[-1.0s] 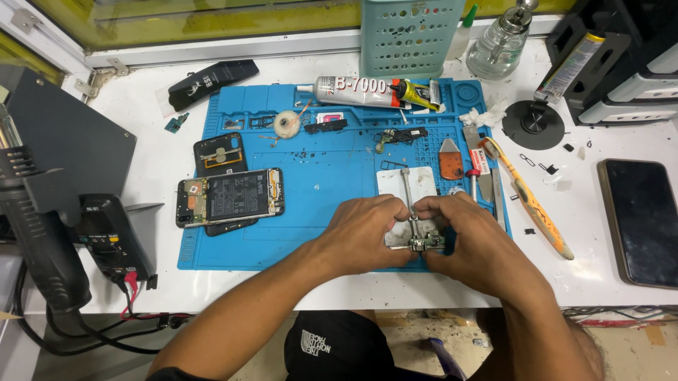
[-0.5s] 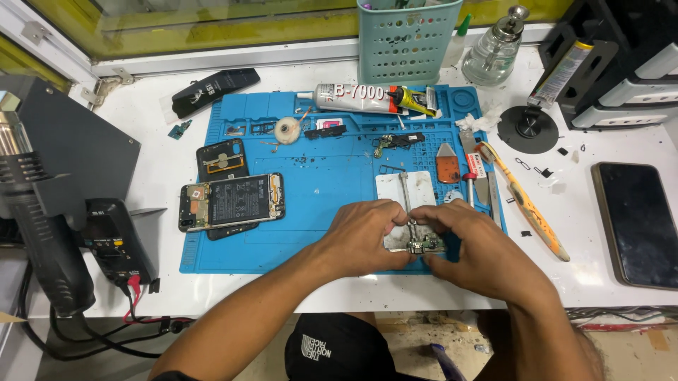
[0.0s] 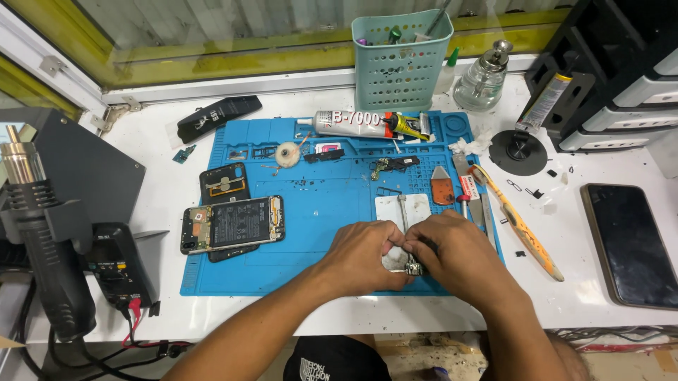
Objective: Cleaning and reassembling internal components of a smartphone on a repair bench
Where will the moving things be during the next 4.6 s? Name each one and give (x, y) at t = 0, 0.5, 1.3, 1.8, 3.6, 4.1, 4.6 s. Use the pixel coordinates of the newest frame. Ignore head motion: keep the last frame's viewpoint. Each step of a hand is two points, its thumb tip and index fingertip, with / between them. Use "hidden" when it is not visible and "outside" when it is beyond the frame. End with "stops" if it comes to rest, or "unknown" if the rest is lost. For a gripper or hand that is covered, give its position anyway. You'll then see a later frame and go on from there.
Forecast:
left hand: (407, 281)/(399, 252) (408, 281)/(399, 248) (408, 281)/(400, 247) (408, 282)/(400, 247) (392, 224)/(390, 222) (391, 227)/(388, 228) (395, 236)/(392, 238)

